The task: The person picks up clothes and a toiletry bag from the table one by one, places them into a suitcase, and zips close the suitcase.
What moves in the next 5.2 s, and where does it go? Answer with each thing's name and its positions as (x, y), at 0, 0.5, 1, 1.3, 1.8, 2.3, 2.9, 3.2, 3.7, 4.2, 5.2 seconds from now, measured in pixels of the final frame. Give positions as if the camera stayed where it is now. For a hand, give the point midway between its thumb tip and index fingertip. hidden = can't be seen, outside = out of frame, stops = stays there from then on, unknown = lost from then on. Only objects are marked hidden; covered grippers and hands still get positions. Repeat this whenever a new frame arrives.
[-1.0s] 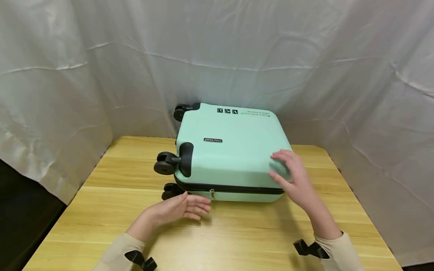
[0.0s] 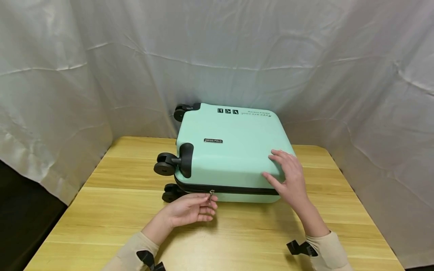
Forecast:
left hand: (214, 199) (211, 197) (208, 198) (207, 198) (191, 197) (185, 196) (173, 190) (175, 191) stops
right hand: (267, 165) (264, 167) (265, 168) (265, 168) (265, 168) (266, 168) (265, 169) (268, 169) (267, 168) (233, 164) (186, 166)

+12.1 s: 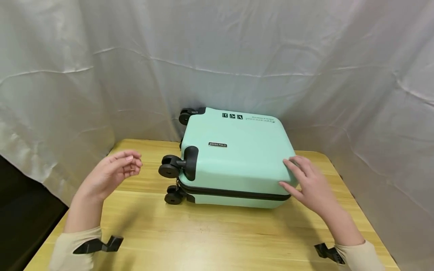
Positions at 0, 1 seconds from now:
left hand: (138, 159) (198, 138)

